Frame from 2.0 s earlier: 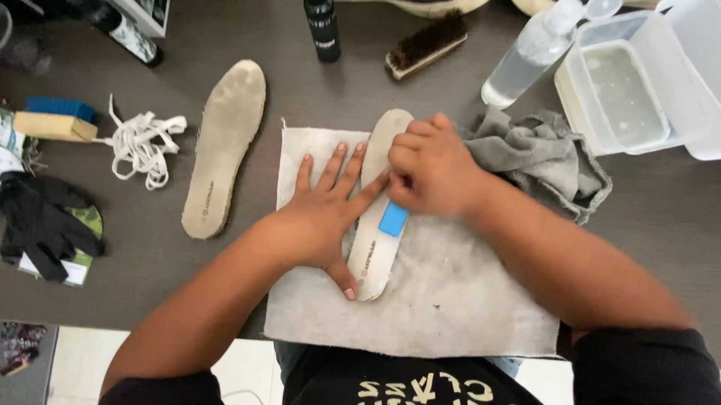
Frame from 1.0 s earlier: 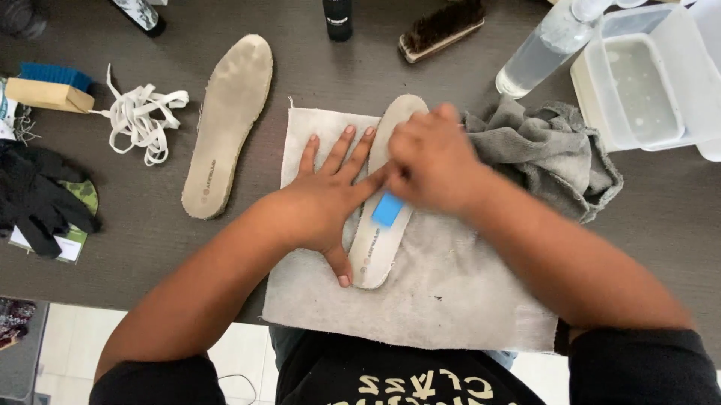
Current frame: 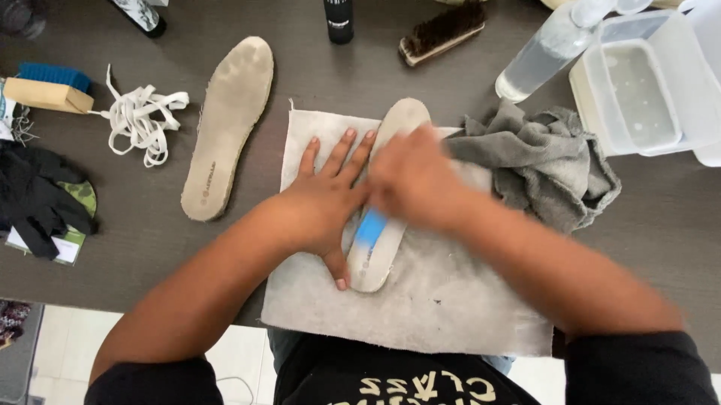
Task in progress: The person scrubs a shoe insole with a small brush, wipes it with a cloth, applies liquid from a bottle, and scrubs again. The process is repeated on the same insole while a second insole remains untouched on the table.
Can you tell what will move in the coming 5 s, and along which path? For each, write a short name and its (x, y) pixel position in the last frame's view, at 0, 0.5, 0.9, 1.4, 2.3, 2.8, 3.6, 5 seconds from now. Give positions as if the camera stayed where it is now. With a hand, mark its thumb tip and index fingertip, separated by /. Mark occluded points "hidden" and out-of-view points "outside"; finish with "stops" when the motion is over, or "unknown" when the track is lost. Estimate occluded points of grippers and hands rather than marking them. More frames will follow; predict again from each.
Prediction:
small blue and red scrub brush: (373, 219) (375, 217) (387, 196) (363, 255) (360, 259) (381, 199) (361, 252) (395, 208)
right hand: (373, 190)/(384, 194) (378, 186)/(387, 188) (384, 172)/(394, 178) (365, 210)/(374, 215) (365, 209)/(372, 213) (380, 181)/(388, 185) (357, 215)/(367, 210) (381, 189)/(387, 193)

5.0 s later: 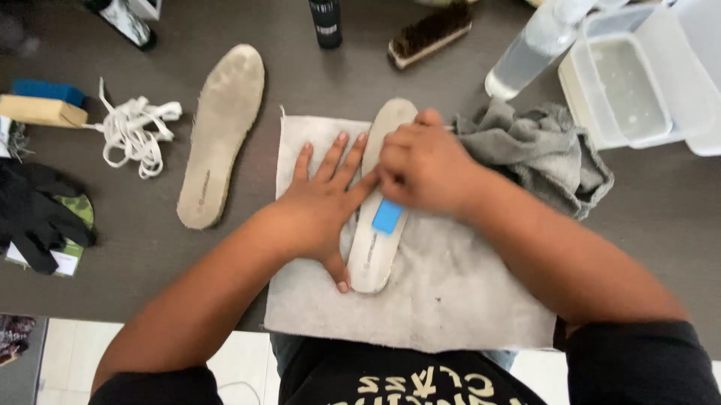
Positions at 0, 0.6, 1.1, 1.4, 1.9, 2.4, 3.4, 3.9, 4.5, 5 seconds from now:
small blue and red scrub brush: (390, 208) (387, 208) (358, 284) (354, 276) (376, 214) (360, 259) (373, 221) (356, 272) (373, 236) (386, 229)
right hand: (376, 191)/(382, 194) (377, 186)/(386, 192) (354, 230)/(363, 236) (346, 235)/(358, 231) (367, 194)/(375, 197) (346, 224)/(359, 219) (363, 200)/(372, 194) (340, 234)/(361, 230) (358, 210)/(374, 209) (372, 211)/(381, 205)

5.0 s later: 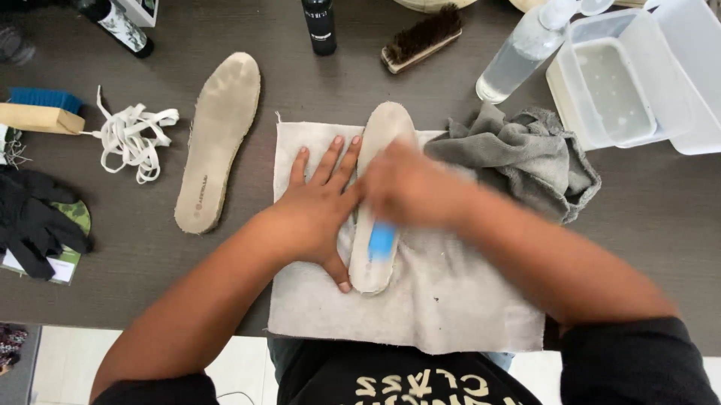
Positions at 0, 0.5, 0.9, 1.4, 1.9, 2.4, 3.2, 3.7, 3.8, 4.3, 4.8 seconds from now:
small blue and red scrub brush: (383, 231) (381, 293) (391, 260) (392, 211) (434, 84) (416, 100) stops
crumpled dark grey cloth: (523, 158) (523, 158) (523, 158) (523, 158) (523, 158) (523, 158) (504, 152) (433, 161) (378, 165) (352, 202) (338, 293)
left hand: (349, 300)/(376, 167) (341, 298)/(378, 164) (344, 296)/(377, 163) (340, 293)/(379, 163) (366, 178)/(363, 128) (367, 169)/(363, 131) (364, 174)/(365, 136) (367, 176)/(355, 168) (358, 177)/(357, 167) (360, 189)/(376, 141) (362, 176)/(378, 145)
right hand: (369, 214)/(378, 207) (360, 249)/(369, 250) (372, 230)/(383, 231) (395, 170)/(404, 181) (440, 99)/(443, 80) (423, 117)/(429, 105) (515, 166)/(514, 124) (473, 168)/(466, 119) (419, 174)/(398, 133) (375, 223)/(370, 201) (368, 288)/(355, 272)

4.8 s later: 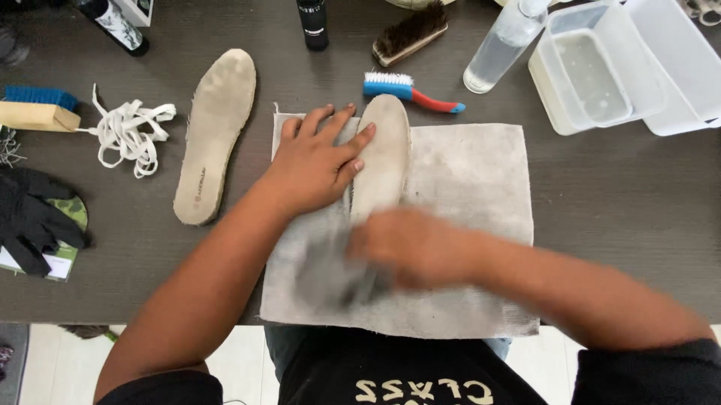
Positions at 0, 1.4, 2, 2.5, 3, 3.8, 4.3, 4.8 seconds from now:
small blue and red scrub brush: (412, 93) (412, 93) (412, 93) (412, 93) (412, 93) (412, 91) (555, 74) (665, 89)
crumpled dark grey cloth: (341, 270) (354, 165) (427, 199) (493, 151) (514, 144) (486, 169) stops
left hand: (359, 160)/(373, 131) (359, 169)/(358, 147) (359, 160)/(375, 128) (371, 153)/(386, 121) (368, 138)/(371, 97) (376, 127)/(379, 98) (370, 118)/(377, 94) (371, 106)/(381, 91)
right hand: (371, 262)/(358, 248) (387, 201)/(378, 170) (461, 211)/(453, 193) (512, 141)/(510, 130) (528, 152)/(546, 159) (442, 103)/(440, 101) (567, 98)/(559, 84) (660, 107)/(689, 83)

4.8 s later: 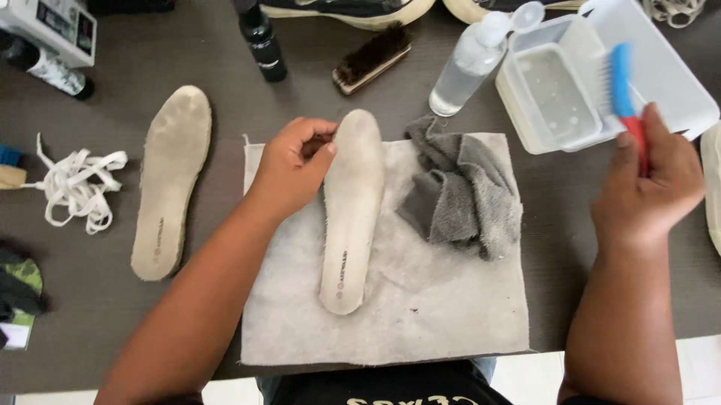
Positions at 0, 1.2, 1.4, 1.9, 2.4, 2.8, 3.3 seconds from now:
small blue and red scrub brush: (630, 117) (580, 122) (579, 122) (582, 119) (592, 117) stops
left hand: (332, 145)/(341, 128) (339, 153)/(344, 120) (339, 152)/(344, 120) (338, 157)/(342, 120) (333, 151)/(332, 116) (338, 160)/(341, 122) (339, 159)/(344, 123)
right hand: (627, 133)/(654, 108) (601, 132)/(592, 118) (600, 132)/(590, 120) (601, 133)/(589, 117) (614, 129)/(603, 114) stops

